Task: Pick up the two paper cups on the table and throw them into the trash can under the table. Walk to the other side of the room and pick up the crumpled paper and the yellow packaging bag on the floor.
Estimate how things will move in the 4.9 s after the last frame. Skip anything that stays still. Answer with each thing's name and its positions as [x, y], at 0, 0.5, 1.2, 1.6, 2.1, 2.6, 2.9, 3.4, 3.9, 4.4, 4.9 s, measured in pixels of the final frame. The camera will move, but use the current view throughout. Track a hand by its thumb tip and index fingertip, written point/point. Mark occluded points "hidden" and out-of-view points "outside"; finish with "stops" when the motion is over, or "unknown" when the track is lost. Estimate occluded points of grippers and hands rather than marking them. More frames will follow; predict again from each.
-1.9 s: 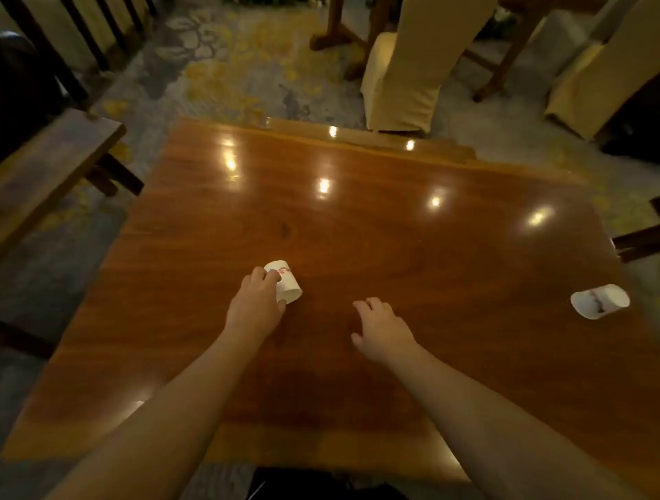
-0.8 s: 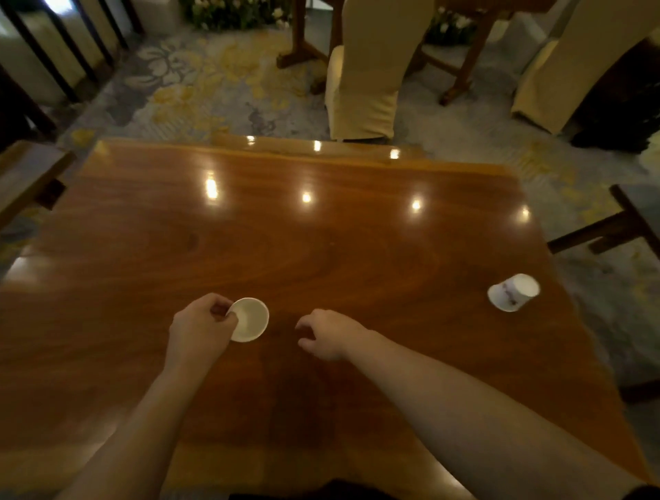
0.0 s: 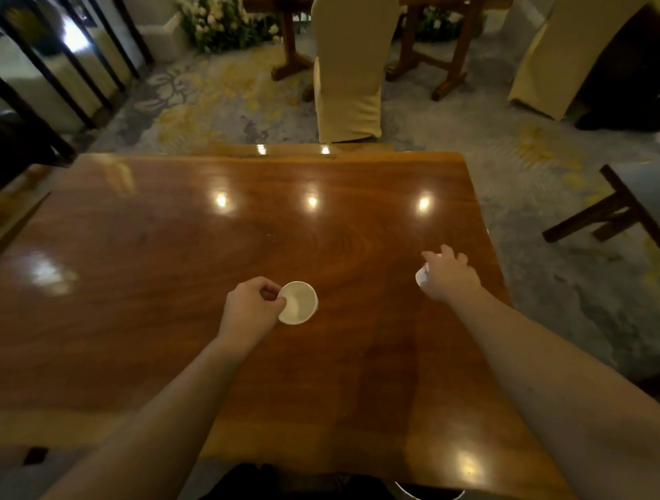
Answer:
white paper cup with red print: [298, 303] [274, 332] [165, 499] outside outside outside [420, 476] [421, 472] hidden hidden hidden
white paper cup with red print: [424, 275] [411, 293] [311, 445] outside outside outside [467, 496] [442, 486] hidden hidden hidden
left hand: [284, 299]/[283, 294] [260, 328]/[256, 323] [156, 482]/[145, 477] outside outside outside [410, 481]/[406, 478] [398, 473]/[398, 477] outside outside outside
right hand: [425, 284]/[427, 256] [409, 290]/[408, 270] [314, 472]/[316, 425] outside outside outside [472, 495]/outside [453, 497]/outside outside outside outside

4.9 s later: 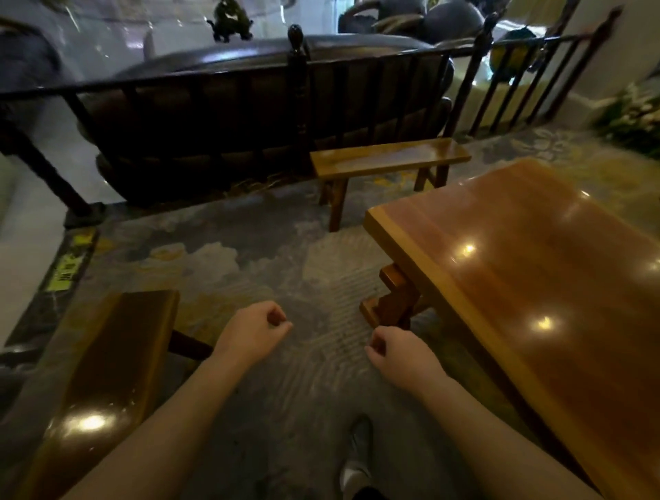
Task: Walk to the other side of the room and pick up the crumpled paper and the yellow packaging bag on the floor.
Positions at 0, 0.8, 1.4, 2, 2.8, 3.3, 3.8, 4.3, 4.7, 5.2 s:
crumpled white paper: hidden [397, 220] [397, 220] [397, 220] [397, 220] [397, 220] [400, 220] [442, 168] [483, 113] [540, 110]
left hand: [290, 323]/[283, 323] [327, 181]/[322, 182] [342, 133]/[341, 132] [388, 126]/[386, 126] [416, 173]/[413, 175] [403, 217]/[400, 214] [401, 221]/[398, 222] [443, 169]/[442, 170] [481, 115]/[480, 115] [535, 113]/[536, 112]
right hand: [365, 349]/[369, 349] [359, 187]/[362, 192] [362, 146]/[366, 152] [403, 140]/[405, 140] [431, 183]/[430, 187] [411, 240]/[418, 240] [406, 246]/[416, 244] [459, 182]/[460, 189] [500, 129]/[501, 135] [549, 135]/[549, 142]

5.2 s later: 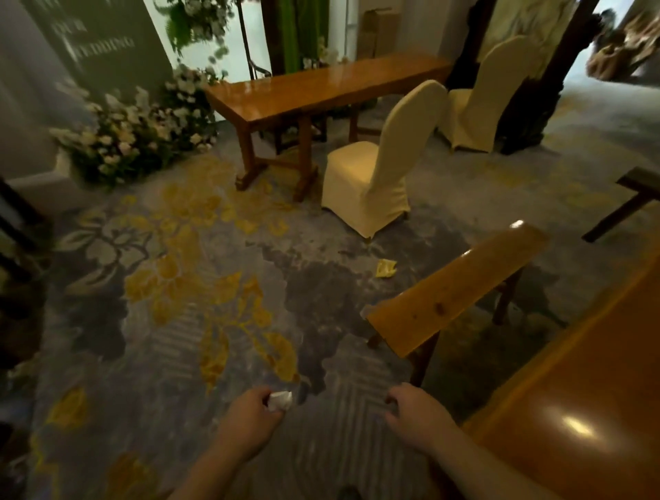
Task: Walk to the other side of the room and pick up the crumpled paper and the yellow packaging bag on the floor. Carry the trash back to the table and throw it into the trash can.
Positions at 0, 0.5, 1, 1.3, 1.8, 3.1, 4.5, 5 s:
crumpled white paper: [279, 401] [287, 260] [324, 180] [358, 171] [393, 195] [391, 234] [506, 101] [570, 99]
yellow packaging bag: [386, 269] [386, 269] [386, 269] [386, 269] [386, 269] [394, 251] [520, 114] [596, 114]
left hand: [282, 412]/[279, 412] [291, 266]/[283, 267] [328, 183]/[320, 185] [356, 176]/[350, 172] [394, 195]/[392, 197] [390, 235]/[389, 233] [504, 103]/[504, 104] [566, 103]/[561, 99]
right hand: [380, 409]/[382, 406] [358, 281]/[361, 283] [363, 206]/[366, 209] [385, 194]/[389, 197] [411, 208]/[413, 212] [400, 254]/[400, 256] [521, 122]/[522, 119] [596, 123]/[598, 120]

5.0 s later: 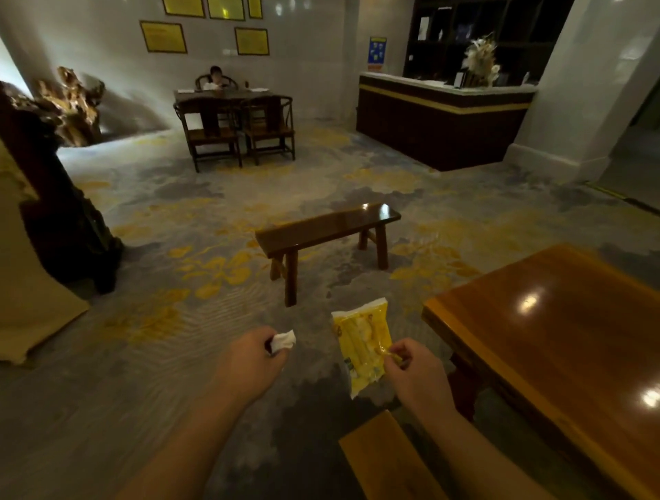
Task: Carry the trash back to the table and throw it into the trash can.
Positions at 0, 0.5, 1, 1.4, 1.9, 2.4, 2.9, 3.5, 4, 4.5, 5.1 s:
crumpled white paper: [284, 341] [278, 232] [315, 181] [356, 152] [403, 148] [470, 146] [543, 162] [625, 202] [609, 245] [568, 297] hidden
yellow packaging bag: [363, 343] [327, 237] [346, 192] [390, 164] [428, 158] [477, 156] [553, 178] [599, 217] [570, 259] [541, 306] [534, 313]
left hand: [285, 350]/[275, 355] [280, 239]/[274, 237] [316, 184]/[312, 184] [357, 156]/[352, 154] [404, 150]/[400, 150] [469, 148]/[464, 147] [541, 166]/[536, 160] [622, 203]/[619, 201] [608, 246]/[607, 244] [569, 296]/[567, 295] [559, 307]/[559, 311]
right hand: [384, 358]/[384, 356] [342, 250]/[341, 248] [357, 204]/[356, 203] [397, 176]/[397, 176] [433, 167]/[432, 166] [478, 162]/[478, 162] [553, 183]/[553, 183] [594, 217]/[594, 216] [563, 253]/[564, 252] [533, 298]/[535, 297] [530, 304]/[528, 305]

